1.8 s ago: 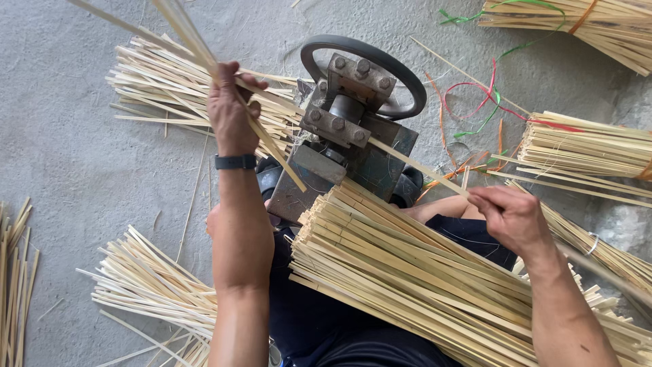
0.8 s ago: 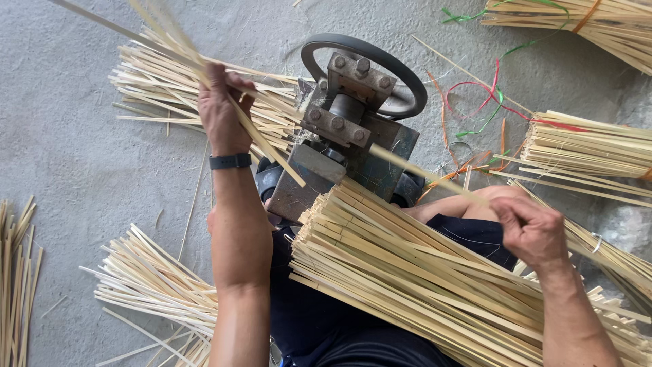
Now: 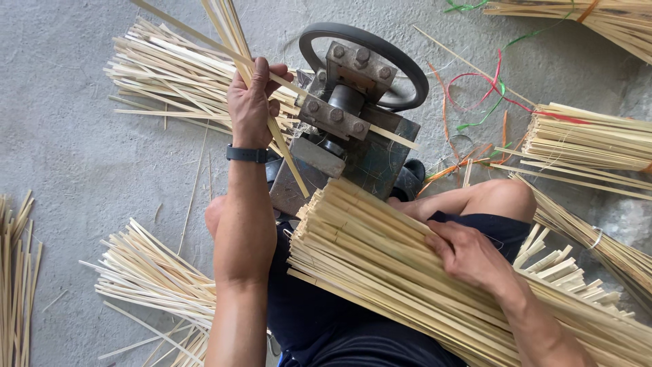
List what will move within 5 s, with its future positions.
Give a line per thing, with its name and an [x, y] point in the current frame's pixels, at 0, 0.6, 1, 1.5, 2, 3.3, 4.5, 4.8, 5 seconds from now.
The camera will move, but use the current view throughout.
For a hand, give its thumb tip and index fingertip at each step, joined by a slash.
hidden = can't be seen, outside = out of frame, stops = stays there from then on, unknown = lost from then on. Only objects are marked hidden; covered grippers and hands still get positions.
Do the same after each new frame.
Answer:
handful of bamboo strips: [244, 66] [227, 64] [228, 74] [240, 65] [201, 67] [198, 63] [236, 61] [237, 61] [219, 62]
thin bamboo strip: [260, 71] [214, 51] hidden hidden hidden hidden hidden hidden hidden
thin bamboo strip: hidden hidden [463, 177] [258, 70] hidden hidden hidden hidden hidden
thin bamboo strip: hidden hidden hidden hidden [506, 214] [149, 39] hidden hidden hidden
thin bamboo strip: hidden hidden hidden hidden hidden hidden [365, 134] [230, 59] [173, 40]
left hand: [259, 60]/[269, 67] [236, 53]/[246, 63] [244, 62]/[249, 62] [252, 61]/[260, 65] [203, 60]/[218, 59] [204, 57]/[218, 59] [255, 60]/[261, 67] [256, 62]/[261, 64] [240, 58]/[248, 64]
right hand: [426, 237]/[425, 222] [457, 208]/[457, 207] [442, 173]/[444, 165] [456, 215]/[460, 203] [494, 208]/[495, 202] [467, 233]/[476, 213] [444, 224]/[448, 216] [465, 228]/[470, 217] [460, 230]/[462, 223]

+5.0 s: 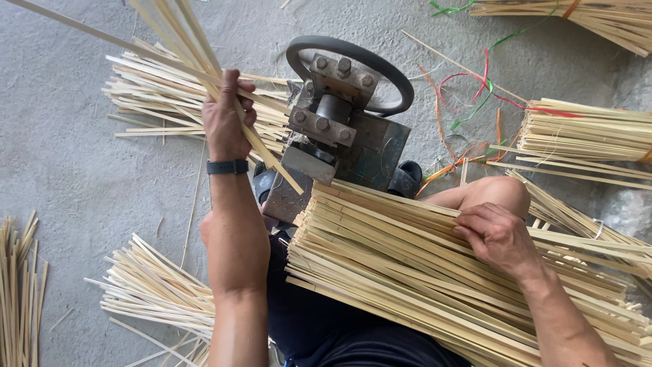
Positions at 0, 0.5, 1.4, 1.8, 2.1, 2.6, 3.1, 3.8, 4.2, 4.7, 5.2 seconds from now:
handful of bamboo strips: [209, 76] [197, 80] [225, 74] [191, 76] [225, 75] [210, 73] [214, 79] [203, 78] [211, 82] [223, 76] [185, 83]
thin bamboo strip: hidden [515, 207] [187, 59] hidden hidden hidden hidden hidden hidden hidden hidden
thin bamboo strip: hidden hidden [504, 227] [478, 190] [367, 138] [186, 63] hidden hidden hidden hidden hidden
thin bamboo strip: hidden hidden hidden hidden hidden [505, 208] [436, 171] [197, 73] hidden hidden hidden
thin bamboo strip: hidden hidden hidden hidden hidden hidden hidden [512, 198] [415, 159] [208, 65] hidden
left hand: [228, 72]/[237, 77] [205, 79]/[219, 75] [242, 74]/[249, 76] [203, 78]/[218, 75] [244, 74]/[246, 74] [223, 72]/[233, 70] [233, 76]/[232, 73] [213, 72]/[225, 70] [231, 75]/[230, 70] [238, 71]/[244, 71] [193, 72]/[202, 80]
right hand: [455, 229]/[457, 221] [497, 197]/[496, 194] [463, 221]/[462, 214] [447, 181]/[447, 170] [432, 212]/[436, 200] [488, 199]/[485, 196] [445, 182]/[447, 172] [510, 195]/[513, 194] [453, 194]/[459, 183] [473, 210]/[475, 204] [494, 207]/[491, 206]

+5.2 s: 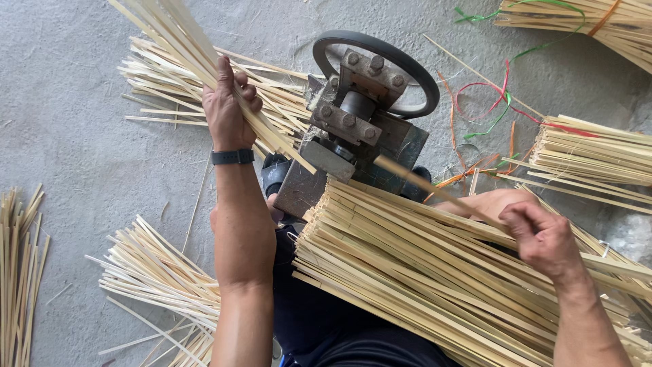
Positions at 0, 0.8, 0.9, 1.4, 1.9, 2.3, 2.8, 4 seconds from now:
handful of bamboo strips: [209, 71] [248, 71] [249, 73] [216, 68] [245, 77] [248, 72] [250, 64] [240, 69]
thin bamboo strip: [514, 232] [378, 144] [320, 112] [179, 54] hidden hidden hidden hidden
thin bamboo strip: hidden hidden hidden [515, 208] [522, 204] [480, 193] [273, 81] hidden
left hand: [218, 61]/[225, 70] [272, 71]/[270, 68] [271, 71]/[270, 68] [233, 65]/[242, 66] [276, 75]/[268, 72] [281, 77]/[267, 71] [269, 62]/[270, 61] [270, 70]/[259, 61]
right hand: [506, 219]/[503, 217] [449, 215]/[448, 207] [456, 224]/[457, 219] [512, 210]/[515, 203] [522, 205]/[521, 193] [478, 199]/[480, 188] [459, 226]/[458, 223] [447, 201]/[446, 192]

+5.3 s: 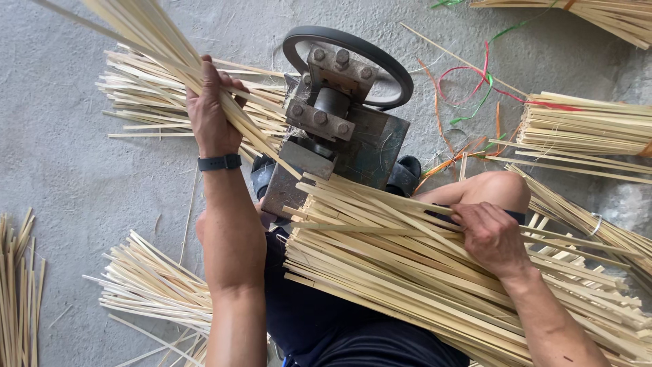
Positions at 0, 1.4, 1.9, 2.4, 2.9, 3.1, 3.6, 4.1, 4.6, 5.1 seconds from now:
handful of bamboo strips: [188, 69] [197, 73] [200, 79] [194, 70] [208, 75] [215, 74] [176, 80] [218, 78] [194, 76] [191, 82]
thin bamboo strip: hidden [501, 187] [309, 115] [162, 56] hidden hidden hidden hidden hidden hidden
thin bamboo strip: hidden hidden hidden [517, 190] [298, 110] [218, 73] hidden hidden hidden hidden
thin bamboo strip: hidden hidden hidden hidden hidden [490, 219] [514, 195] [452, 174] hidden hidden
thin bamboo strip: hidden hidden hidden hidden hidden hidden [509, 209] [509, 208] [509, 182] [335, 128]
left hand: [206, 67]/[209, 56] [217, 72]/[222, 75] [224, 71]/[221, 69] [215, 69]/[223, 74] [234, 71]/[233, 73] [240, 72]/[241, 74] [199, 76]/[205, 82] [241, 73]/[244, 76] [211, 74]/[219, 82] [222, 77]/[217, 77]
right hand: [454, 214]/[455, 208] [491, 183]/[489, 175] [447, 214]/[448, 203] [501, 189]/[502, 180] [442, 223]/[443, 217] [464, 214]/[466, 210] [512, 191]/[516, 188] [493, 195]/[501, 191] [488, 187]/[495, 169] [439, 231]/[441, 212]

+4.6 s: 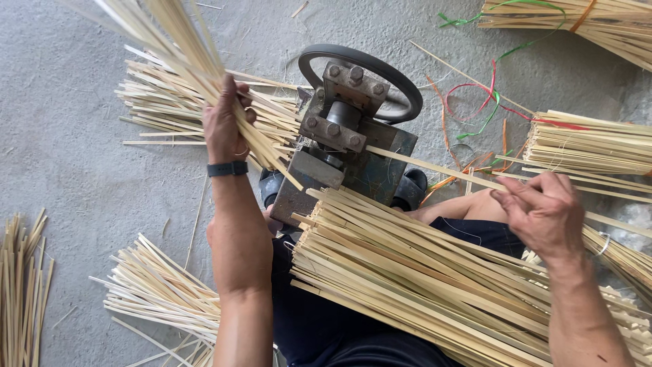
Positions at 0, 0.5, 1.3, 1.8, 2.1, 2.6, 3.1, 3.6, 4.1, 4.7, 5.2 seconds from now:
handful of bamboo strips: [209, 80] [206, 85] [193, 82] [237, 80] [237, 79] [201, 81] [225, 82] [232, 79] [172, 83] [233, 80] [185, 78]
thin bamboo strip: [514, 191] [343, 133] hidden hidden hidden hidden hidden hidden hidden hidden hidden
thin bamboo strip: hidden hidden [501, 190] [295, 93] [227, 64] hidden hidden hidden hidden hidden hidden
thin bamboo strip: hidden hidden hidden hidden hidden hidden [501, 193] [282, 103] hidden hidden hidden
thin bamboo strip: hidden hidden hidden hidden hidden hidden hidden hidden [514, 198] [277, 94] hidden
left hand: [225, 78]/[232, 85] [236, 81]/[230, 81] [218, 79]/[224, 86] [260, 78]/[265, 72] [259, 73]/[264, 75] [219, 69]/[223, 74] [259, 83]/[245, 71] [260, 75]/[255, 68] [188, 71]/[201, 78] [261, 77]/[251, 65] [208, 74]/[219, 81]
right hand: [494, 195]/[501, 177] [444, 238]/[447, 219] [499, 194]/[500, 182] [381, 180]/[390, 163] [372, 170]/[370, 169] [451, 235]/[447, 230] [501, 190]/[499, 186] [444, 234]/[443, 227] [491, 195]/[493, 185] [447, 235]/[445, 232] [507, 210]/[506, 203]

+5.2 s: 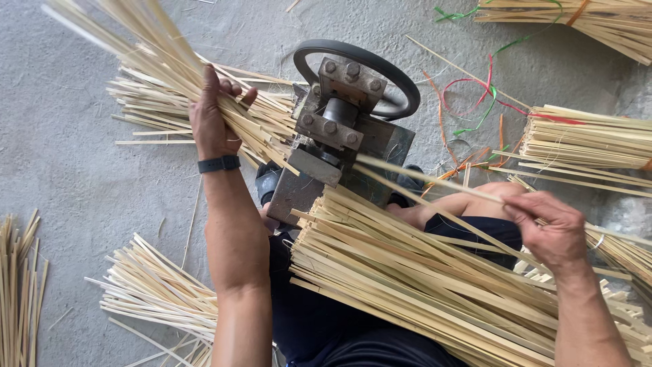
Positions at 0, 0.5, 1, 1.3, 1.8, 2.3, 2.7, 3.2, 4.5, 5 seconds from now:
handful of bamboo strips: [183, 76] [222, 80] [207, 77] [184, 84] [219, 79] [179, 81] [222, 85] [230, 83] [232, 76] [224, 73]
thin bamboo strip: [514, 204] [382, 148] [169, 58] hidden hidden hidden hidden hidden hidden hidden
thin bamboo strip: hidden hidden [505, 200] [438, 175] [194, 61] hidden hidden hidden hidden hidden
thin bamboo strip: hidden hidden hidden hidden hidden [495, 217] [499, 194] [386, 149] hidden hidden
thin bamboo strip: hidden hidden hidden hidden hidden hidden hidden hidden [407, 144] [205, 60]
left hand: [207, 72]/[218, 80] [251, 81]/[242, 72] [229, 77]/[229, 71] [211, 76]/[214, 75] [243, 78]/[242, 71] [203, 73]/[205, 66] [256, 89]/[240, 83] [262, 80]/[249, 68] [260, 74]/[255, 71] [240, 69]/[245, 66]
right hand: [507, 210]/[506, 203] [447, 215]/[451, 207] [485, 195]/[482, 186] [446, 200]/[444, 186] [452, 226]/[453, 220] [479, 221]/[476, 208] [479, 188]/[478, 176] [442, 226]/[442, 209] [422, 217]/[423, 206] [472, 195]/[475, 187]

